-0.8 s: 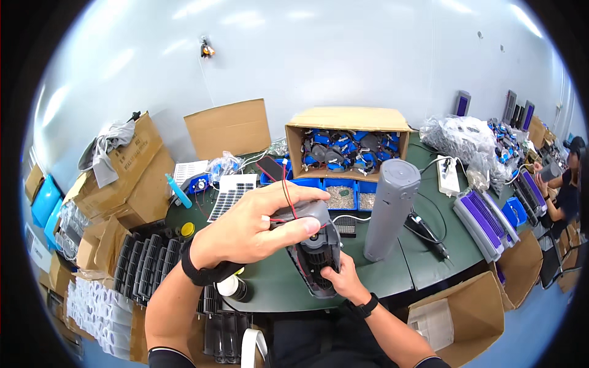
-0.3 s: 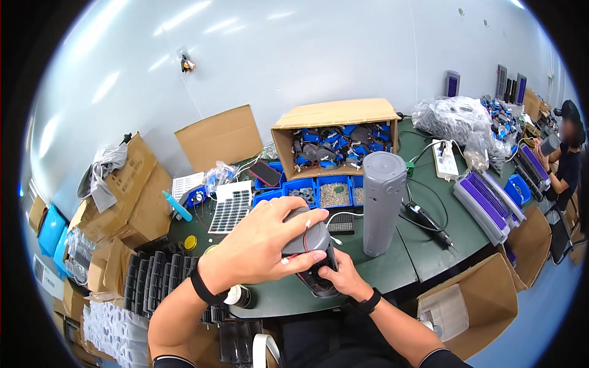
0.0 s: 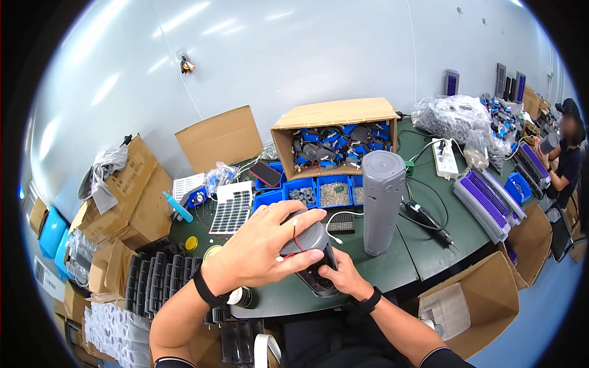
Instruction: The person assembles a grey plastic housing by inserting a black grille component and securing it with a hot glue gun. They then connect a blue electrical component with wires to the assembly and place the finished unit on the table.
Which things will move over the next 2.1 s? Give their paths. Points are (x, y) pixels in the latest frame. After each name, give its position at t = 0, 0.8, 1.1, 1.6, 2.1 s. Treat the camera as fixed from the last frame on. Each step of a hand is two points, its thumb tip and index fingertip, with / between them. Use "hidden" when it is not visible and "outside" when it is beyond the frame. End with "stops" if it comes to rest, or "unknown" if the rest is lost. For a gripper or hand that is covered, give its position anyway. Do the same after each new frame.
grey plastic tower housing with black grille: (314, 255) (309, 257) (317, 255) (322, 251) (303, 281)
left hand: (312, 259)/(323, 214) (333, 231)/(334, 218) (328, 208)/(325, 221) (290, 206)/(274, 175) (303, 255)/(273, 236)
right hand: (316, 269)/(311, 250) (327, 296)/(313, 260) (333, 293)/(320, 274) (333, 304)/(317, 282) (370, 234)/(419, 205)

